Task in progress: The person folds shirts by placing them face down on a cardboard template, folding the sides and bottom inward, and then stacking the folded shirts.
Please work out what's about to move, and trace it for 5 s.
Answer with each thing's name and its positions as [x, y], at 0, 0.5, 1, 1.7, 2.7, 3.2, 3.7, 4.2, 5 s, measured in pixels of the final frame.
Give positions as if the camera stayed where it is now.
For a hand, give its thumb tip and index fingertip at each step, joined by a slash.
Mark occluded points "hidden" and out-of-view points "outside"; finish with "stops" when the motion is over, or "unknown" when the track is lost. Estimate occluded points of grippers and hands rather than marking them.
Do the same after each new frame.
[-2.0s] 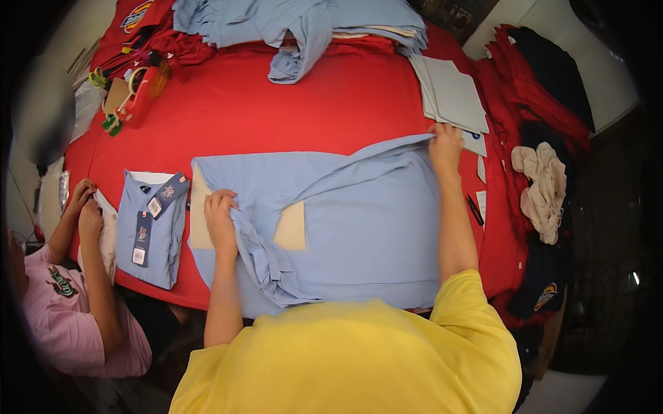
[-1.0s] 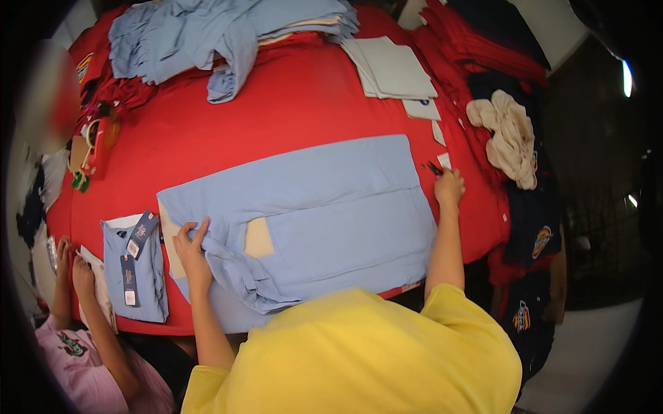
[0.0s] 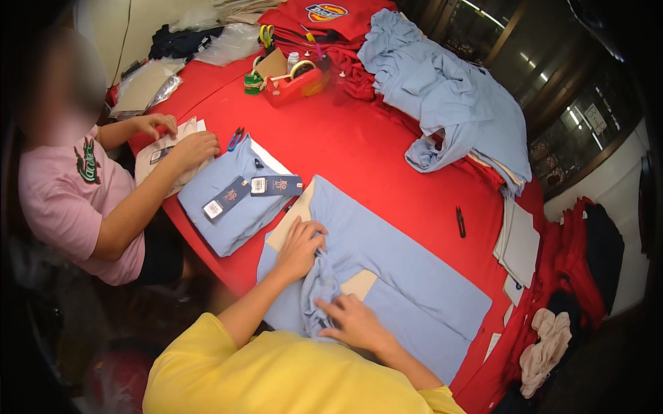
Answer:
light blue button shirt: [373, 279] [376, 290] [374, 295] [379, 299] [390, 272] [388, 271] [386, 266] [385, 269] [383, 259]
left hand: [313, 249]/[318, 248] [313, 245]/[320, 246] [311, 256]/[329, 230] [312, 256]/[321, 232] [322, 221]/[323, 213] [325, 212]/[317, 208] [358, 232]/[364, 223] [384, 270]/[398, 248] [389, 273]/[399, 249]
right hand: [328, 320]/[326, 298] [321, 341]/[311, 321] [420, 280]/[425, 266] [295, 344]/[288, 334] [432, 366]/[436, 361] [453, 306]/[464, 295] [421, 277]/[424, 269] [447, 264]/[444, 267] [404, 358]/[411, 357]

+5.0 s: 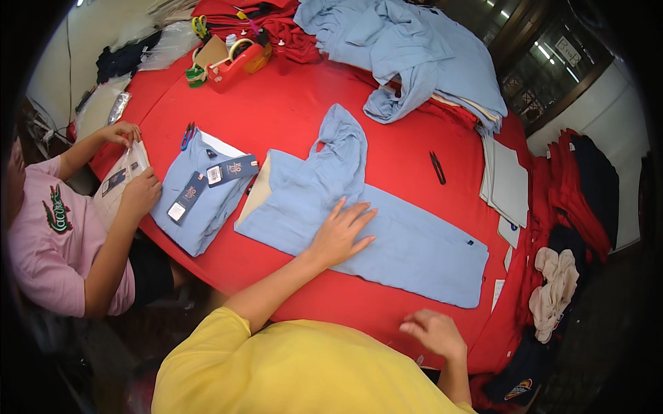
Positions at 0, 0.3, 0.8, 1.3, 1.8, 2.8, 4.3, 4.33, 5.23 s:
light blue button shirt: [357, 223] [349, 222] [340, 215] [361, 229] [373, 234] [347, 227] [326, 211] [321, 210] [322, 223]
left hand: [367, 235]/[372, 209] [297, 201]/[290, 170] [293, 205]/[289, 170] [279, 199]/[290, 189] [384, 263]/[396, 241] [396, 228]/[405, 223] [321, 193]/[319, 185] [304, 188]/[304, 180] [286, 196]/[274, 189]
right hand: [402, 324]/[411, 320] [368, 177]/[368, 173] [353, 115]/[350, 104] [408, 261]/[410, 252] [463, 280]/[478, 283] [426, 258]/[428, 249] [350, 256]/[348, 230] [353, 249]/[350, 229] [355, 252]/[367, 254]

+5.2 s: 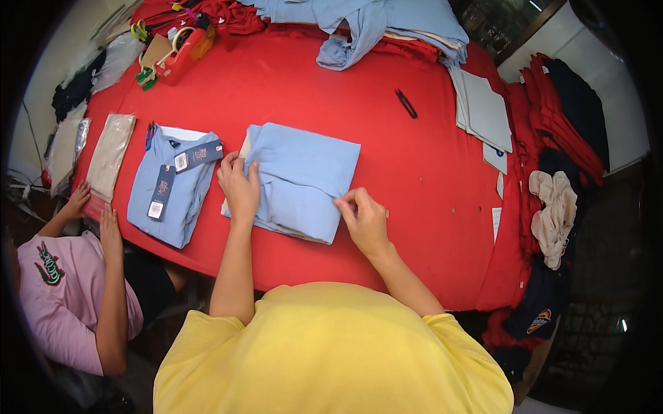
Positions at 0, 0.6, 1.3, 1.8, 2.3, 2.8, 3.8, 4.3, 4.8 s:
light blue button shirt: [298, 181] [354, 172] [366, 170] [362, 171] [363, 173] [363, 176] [330, 202] stops
left hand: [258, 164]/[245, 160] [319, 216]/[310, 200] [327, 192]/[321, 188] [322, 195]/[312, 198] [320, 203]/[309, 211] [316, 206]/[300, 201] [299, 127]/[296, 134] [286, 128]/[275, 105] [248, 340]/[241, 335]
right hand: [337, 202]/[350, 202] [402, 165]/[392, 139] [406, 210]/[410, 201] [396, 212]/[396, 223] [394, 215]/[396, 229] [387, 221]/[403, 222] [391, 156]/[389, 155] [383, 162]/[383, 161] [387, 162]/[386, 160]

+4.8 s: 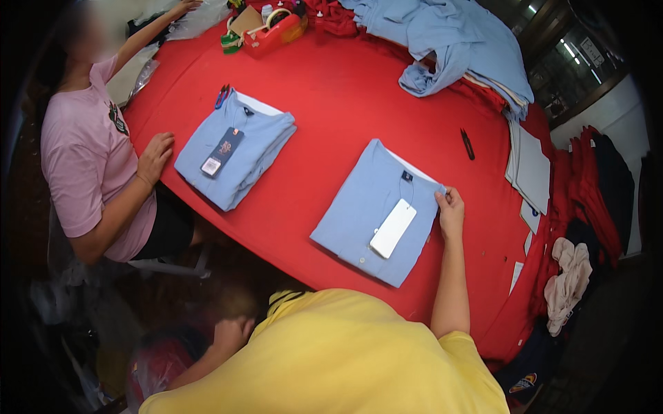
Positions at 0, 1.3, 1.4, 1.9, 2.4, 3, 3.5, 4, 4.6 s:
light blue button shirt: [379, 213] [243, 142] [238, 155] [230, 142] stops
light blue button shirt: [437, 43] [437, 43] [437, 43] [437, 43] [437, 43] [437, 43] [437, 43] [426, 30] [382, 204]
left hand: [253, 321]/[247, 314] [227, 100]/[220, 92] [224, 115]/[217, 106] [369, 134]/[368, 107] [380, 327]/[402, 317] [402, 221]/[409, 192] [341, 254]/[343, 234] [159, 191]/[146, 175] [235, 209]/[231, 198]
right hand: [437, 191]/[436, 189] [287, 120]/[293, 116] [299, 139]/[307, 123] [455, 314]/[476, 318] [443, 340]/[465, 343] [511, 328]/[525, 336] [477, 76]/[478, 67] [462, 53]/[464, 51] [409, 265]/[394, 258]

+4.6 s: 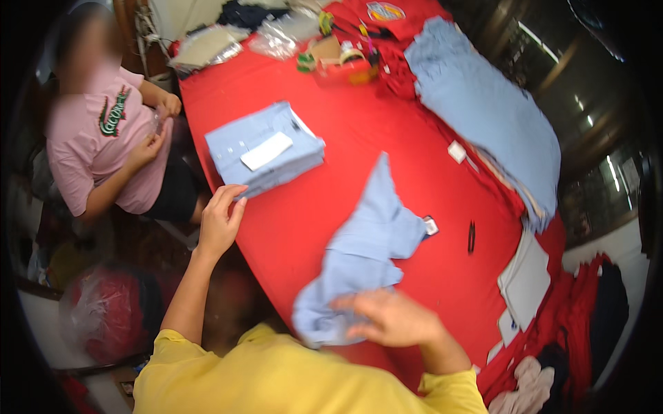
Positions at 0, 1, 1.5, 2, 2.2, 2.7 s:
black thread snips: [471, 237] [466, 217] [463, 209] [372, 109] [370, 101] [432, 160]
light blue button shirt: [357, 254] [421, 249] [378, 265] [366, 260] [364, 253] [381, 257]
left hand: [242, 200]/[244, 189] [311, 169]/[323, 163] [373, 285]/[377, 271] [374, 282]/[374, 274] [374, 284]/[373, 276] [372, 272]/[370, 265]
right hand: [357, 317]/[347, 305] [440, 333]/[436, 321] [455, 216]/[463, 216] [374, 115]/[383, 113] [369, 108]/[378, 106] [435, 173]/[441, 171]

